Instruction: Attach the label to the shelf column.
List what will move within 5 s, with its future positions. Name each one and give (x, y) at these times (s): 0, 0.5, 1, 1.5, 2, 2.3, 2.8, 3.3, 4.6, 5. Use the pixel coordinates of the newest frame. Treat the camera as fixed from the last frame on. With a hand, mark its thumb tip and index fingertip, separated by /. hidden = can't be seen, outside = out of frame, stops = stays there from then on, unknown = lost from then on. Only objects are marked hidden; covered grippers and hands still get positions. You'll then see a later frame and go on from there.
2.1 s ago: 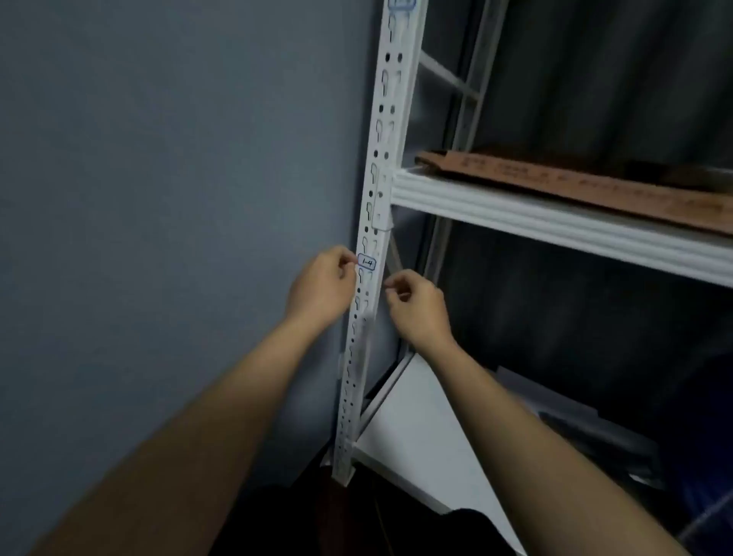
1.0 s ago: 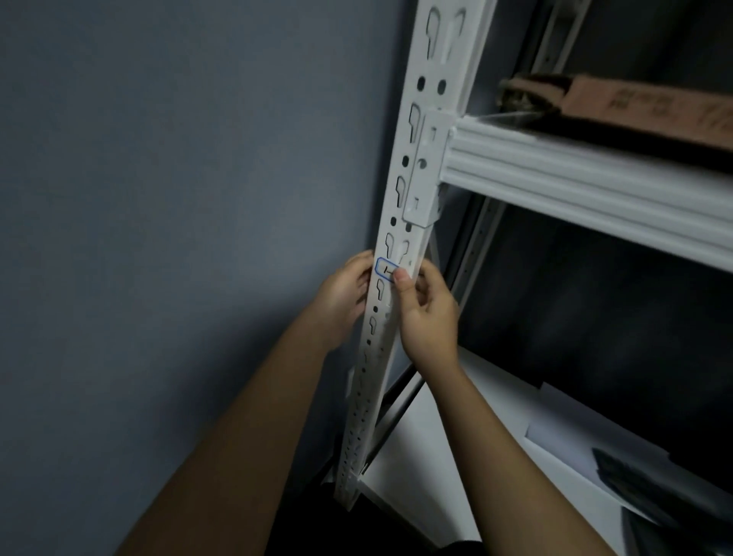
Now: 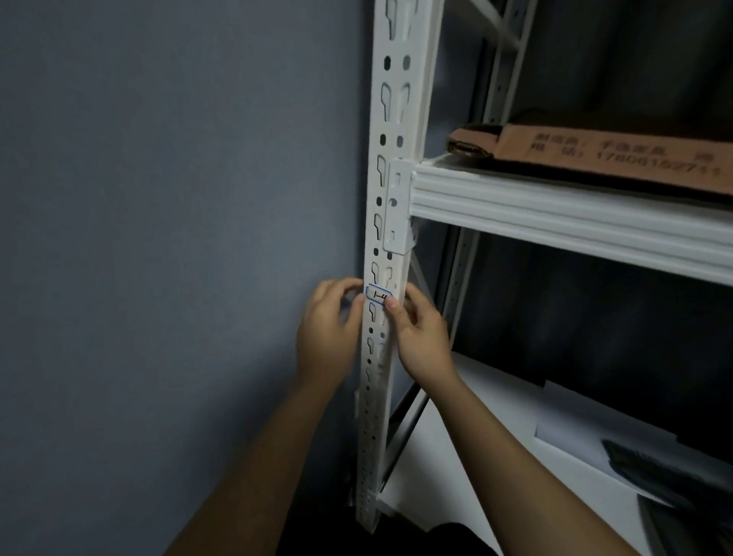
left hand: (360, 292)/(360, 282) (362, 289)/(359, 288) (362, 288)/(357, 287) (365, 296)/(358, 293) (356, 318)/(356, 320) (362, 297)/(357, 295) (360, 311)/(363, 314) (376, 312)/(387, 300) (363, 287)/(359, 280) (369, 290)/(369, 286)
right hand: (386, 297)/(383, 282) (388, 297)/(385, 283) (388, 298)/(386, 282) (387, 299)/(387, 282) (392, 311)/(395, 288) (401, 324)/(405, 299) (404, 328)/(396, 312) (383, 310)/(379, 301) (394, 291)/(398, 286) (390, 290)/(392, 285)

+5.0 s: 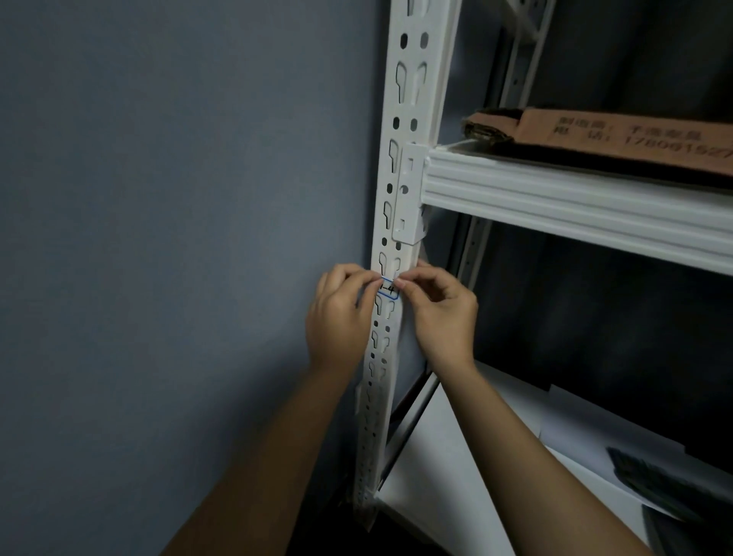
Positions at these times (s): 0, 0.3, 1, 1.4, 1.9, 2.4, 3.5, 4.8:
left hand: (376, 281)/(376, 277) (378, 281)/(377, 279) (374, 282)/(374, 279) (369, 279)/(368, 282) (378, 283)/(372, 283) (377, 277)/(369, 279) (380, 290)/(386, 291) (397, 298)/(404, 296)
right hand: (397, 282)/(400, 276) (398, 282)/(399, 277) (397, 281)/(398, 279) (398, 282)/(397, 280) (398, 280)/(397, 278) (398, 280)/(397, 278) (402, 291)/(404, 285) (429, 301)/(424, 294)

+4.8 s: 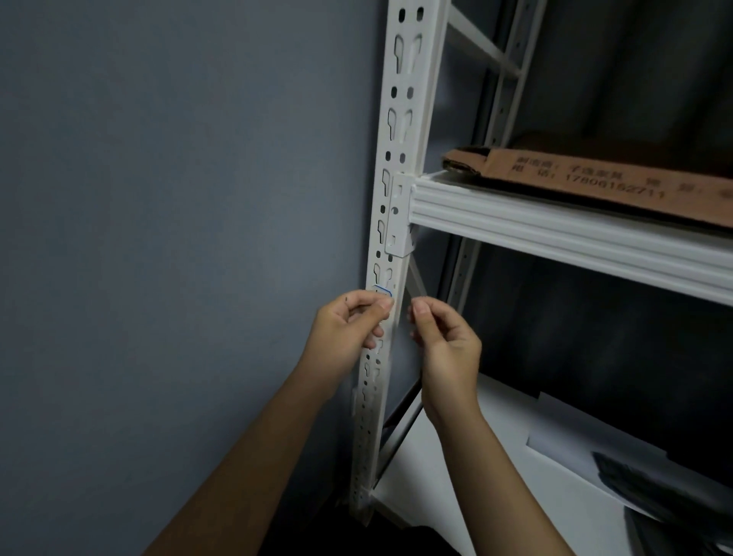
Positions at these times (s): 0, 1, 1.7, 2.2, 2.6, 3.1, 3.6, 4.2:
left hand: (387, 302)/(393, 300) (474, 128)/(485, 123) outside outside (565, 56)/(586, 36) (354, 192)/(363, 185) (372, 299)/(371, 292) (369, 287)/(366, 287)
right hand: (415, 306)/(410, 299) (490, 134)/(489, 134) outside outside (637, 31)/(633, 11) (393, 248)/(386, 240) (390, 292)/(391, 279) (392, 290)/(393, 279)

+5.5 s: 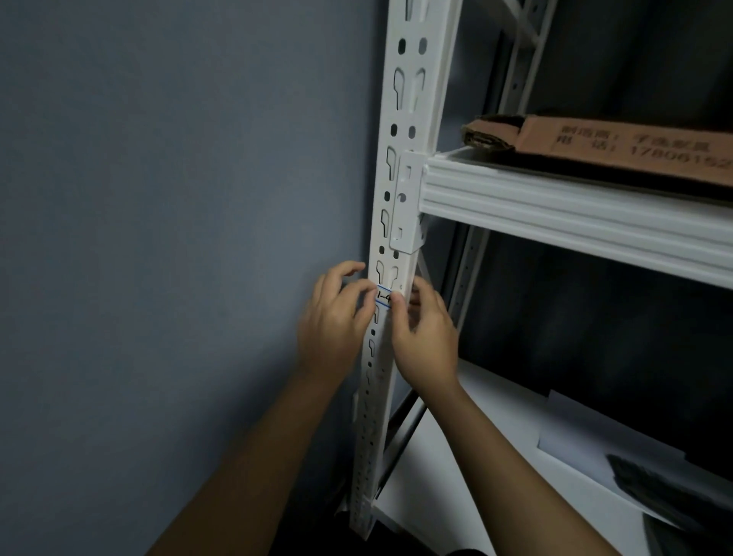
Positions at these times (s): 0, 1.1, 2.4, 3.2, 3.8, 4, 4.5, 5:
left hand: (371, 289)/(368, 287) (376, 291)/(367, 289) (370, 298)/(368, 276) (367, 294)/(378, 275) (371, 292)/(373, 286) stops
right hand: (395, 292)/(399, 275) (396, 293)/(398, 276) (386, 303)/(415, 263) (386, 282)/(386, 281) (383, 281)/(383, 281) (384, 282)/(384, 281) (387, 286)/(389, 287) (393, 300)/(392, 294)

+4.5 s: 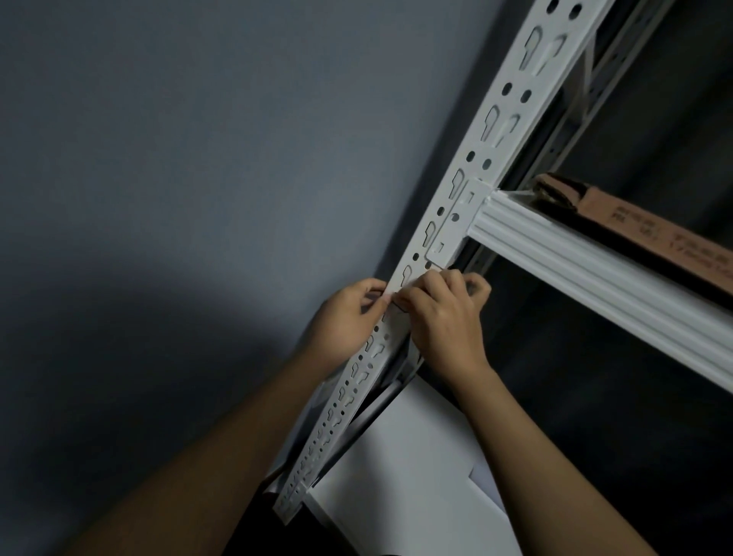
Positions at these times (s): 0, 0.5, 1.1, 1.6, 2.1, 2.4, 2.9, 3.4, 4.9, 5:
left hand: (390, 294)/(398, 289) (388, 302)/(400, 289) (419, 301)/(401, 296) (402, 292)/(400, 295) (399, 296)/(399, 296) (398, 296)/(397, 297) (378, 298)/(387, 284) (377, 294)/(385, 297) (397, 289)/(396, 281) (397, 290)/(396, 282)
right hand: (407, 290)/(408, 292) (409, 305)/(410, 299) (436, 316)/(437, 312) (432, 305)/(437, 286) (433, 306)/(434, 289) (430, 309)/(430, 292) (413, 307)/(413, 306) (396, 293)/(397, 299) (405, 312)/(409, 314) (405, 313)/(409, 316)

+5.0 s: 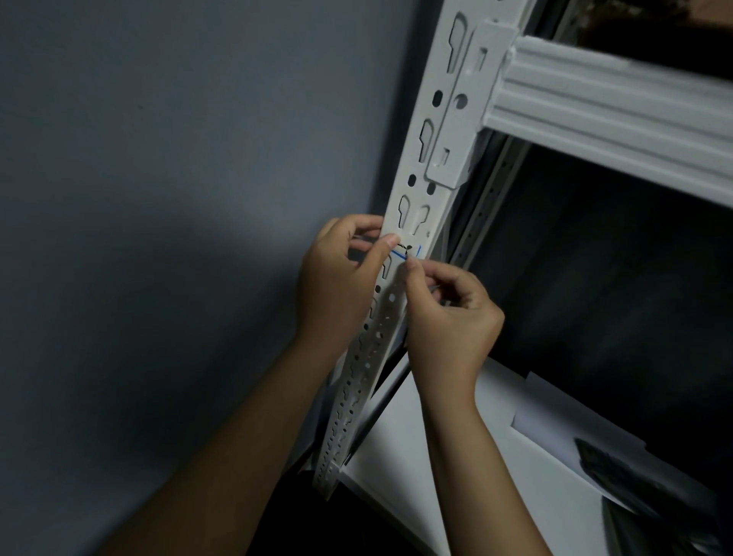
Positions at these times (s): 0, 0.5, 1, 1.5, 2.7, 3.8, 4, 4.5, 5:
small blue-bordered 1-4 label: (404, 250) (403, 251) (403, 251) (403, 250) (460, 246) (511, 216) (535, 228) (557, 210) (538, 195)
left hand: (395, 233)/(391, 222) (394, 234)/(390, 222) (389, 238)/(387, 226) (385, 242)/(383, 231) (454, 226)/(459, 226) (530, 197)/(532, 206) (573, 210)/(586, 224) (629, 186)/(606, 190) (568, 169)/(576, 178)
right hand: (411, 262)/(415, 264) (416, 268)/(416, 271) (418, 275)/(418, 277) (422, 284)/(423, 287) (500, 256)/(503, 233) (565, 226)/(564, 208) (578, 235)/(580, 224) (594, 220)/(601, 215) (604, 206)/(593, 166)

